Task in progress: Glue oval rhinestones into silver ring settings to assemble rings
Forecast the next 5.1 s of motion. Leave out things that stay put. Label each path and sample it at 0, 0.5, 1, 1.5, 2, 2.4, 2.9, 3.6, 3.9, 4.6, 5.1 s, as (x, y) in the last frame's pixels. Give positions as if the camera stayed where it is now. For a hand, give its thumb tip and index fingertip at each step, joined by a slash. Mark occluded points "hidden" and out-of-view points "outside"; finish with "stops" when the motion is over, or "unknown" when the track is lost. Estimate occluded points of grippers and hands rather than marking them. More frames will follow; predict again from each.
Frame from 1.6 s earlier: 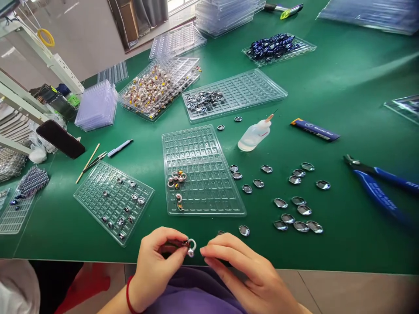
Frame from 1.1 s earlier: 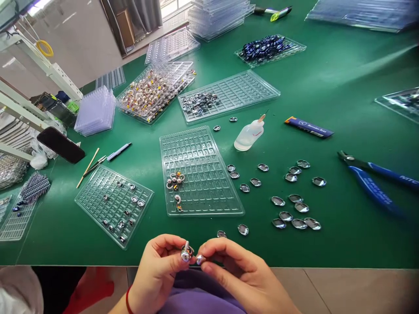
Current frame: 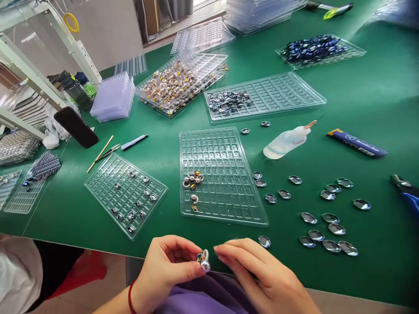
silver open ring with rounded ends: (204, 260) (196, 258) (194, 264) (200, 276) (201, 278) (202, 278) (202, 279) (197, 271) (197, 271) (198, 272) (191, 265)
translucent glue bottle with needle tip: (286, 142) (286, 142) (298, 184) (272, 271) (261, 271) (259, 271) (260, 274) (272, 278) (269, 276) (267, 276) (359, 247)
left hand: (211, 273)/(200, 255) (203, 268)/(196, 254) (202, 272)/(194, 260) (202, 288)/(200, 274) (203, 289)/(202, 276) (202, 288)/(202, 277) (202, 289)/(202, 278) (201, 277)/(197, 268) (202, 276)/(197, 267) (202, 277)/(198, 269) (197, 269)/(191, 260)
right hand: (223, 256)/(213, 255) (277, 167)/(322, 140) (275, 227)/(265, 196) (273, 271)/(255, 259) (251, 267)/(246, 262) (249, 266)/(246, 262) (244, 275)/(244, 262) (266, 279)/(257, 267) (263, 277)/(253, 267) (259, 277)/(251, 268) (351, 239)/(331, 230)

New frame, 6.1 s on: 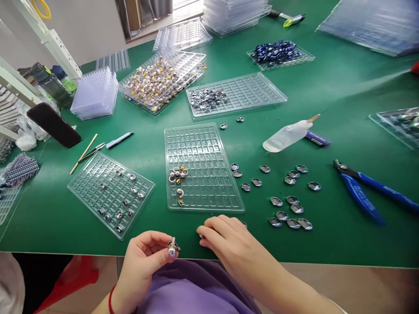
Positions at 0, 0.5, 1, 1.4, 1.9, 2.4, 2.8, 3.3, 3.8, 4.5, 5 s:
silver open ring with rounded ends: (173, 248) (184, 262) (188, 273) (188, 273) (191, 269) (200, 287) (206, 293) (193, 283) (191, 274) (191, 269) (190, 270)
small silver oval cap: (202, 235) hidden hidden hidden hidden hidden hidden (195, 274) (189, 265) hidden hidden
left hand: (177, 251)/(172, 243) (181, 263)/(183, 256) (181, 266)/(186, 262) (180, 271)/(187, 266) (184, 271)/(185, 258) (202, 301)/(195, 254) (205, 304)/(203, 257) (193, 269)/(184, 292) (192, 268)/(192, 283) (192, 263)/(198, 271) (191, 263)/(200, 271)
right hand: (207, 232)/(202, 242) (186, 264)/(187, 259) (189, 271)/(192, 269) (186, 264)/(193, 268) (185, 263)/(171, 258) (196, 279)/(183, 280) (203, 279)/(185, 275) (193, 276)/(187, 272) (198, 265)/(189, 268) (199, 258)/(200, 275) (200, 257)/(200, 274)

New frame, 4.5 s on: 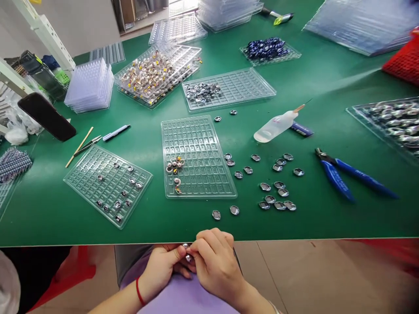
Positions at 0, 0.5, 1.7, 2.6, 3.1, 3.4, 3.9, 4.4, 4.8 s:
silver open ring with rounded ends: (188, 253) (187, 253) (187, 253) (188, 256) (193, 261) (193, 260) (194, 257) (197, 252) (197, 252)
left hand: (189, 246)/(195, 255) (189, 246)/(196, 255) (187, 247)/(191, 254) (187, 250)/(192, 260) (194, 254)/(201, 258) (195, 255)/(198, 258) (194, 249)/(198, 255) (196, 249)/(201, 255) (197, 245)/(199, 252)
right hand: (196, 242)/(197, 257) (197, 240)/(197, 256) (196, 243)/(202, 259) (197, 250)/(191, 248) (201, 253)/(196, 251) (205, 252)/(193, 249) (205, 247)/(199, 252) (206, 242)/(205, 254) (207, 240)/(207, 256)

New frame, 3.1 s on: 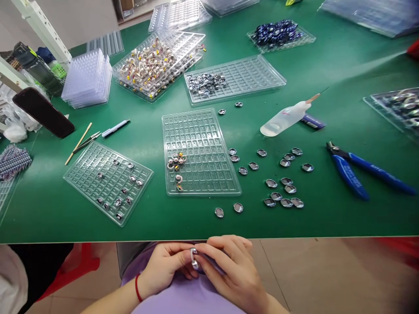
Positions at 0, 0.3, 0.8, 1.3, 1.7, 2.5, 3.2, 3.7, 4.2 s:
silver open ring with rounded ends: (194, 258) (194, 258) (196, 254) (198, 249) (198, 249) (198, 249) (199, 255) (205, 264) (248, 262)
small silver oval cap: (194, 251) (192, 250) (194, 247) (193, 243) (193, 244) (193, 243) (194, 248) (201, 256) (238, 255)
left hand: (195, 252)/(203, 255) (197, 252)/(199, 255) (195, 247)/(200, 252) (198, 246)/(202, 252) (199, 243)/(201, 248) (198, 242)/(198, 249) (199, 251)/(201, 256) (205, 261)/(207, 264) (205, 259)/(202, 267)
right hand: (203, 250)/(198, 249) (207, 249)/(194, 247) (207, 245)/(200, 250) (208, 240)/(207, 251) (208, 238)/(209, 253) (207, 238)/(202, 247) (207, 248)/(196, 245) (211, 259)/(200, 253) (246, 257)/(232, 255)

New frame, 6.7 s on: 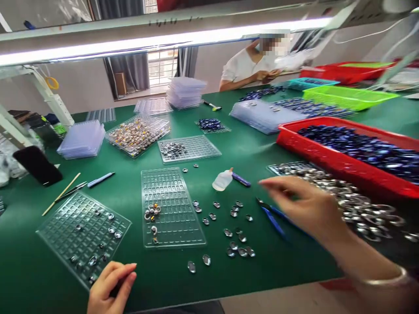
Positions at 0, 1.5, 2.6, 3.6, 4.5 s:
silver ring setting with yellow tab: (153, 208) (158, 303) (164, 291) (151, 300) (156, 288)
small dark oval rhinestone piece: hidden hidden hidden (144, 303) (97, 269)
right hand: (270, 187)/(260, 186) (156, 289)/(147, 289) (167, 291)/(169, 300) (158, 304)/(149, 312) (161, 291)/(157, 295)

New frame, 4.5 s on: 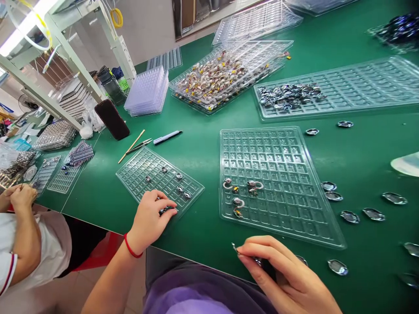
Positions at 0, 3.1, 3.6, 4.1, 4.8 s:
silver ring setting with yellow tab: (242, 253) hidden hidden (213, 270) (221, 277)
small dark oval rhinestone piece: hidden (154, 218) (149, 220) (195, 259) (212, 274)
left hand: (174, 209)/(179, 207) (136, 204)/(142, 201) (154, 218)/(157, 217) (203, 276)/(199, 258) (221, 293)/(214, 268)

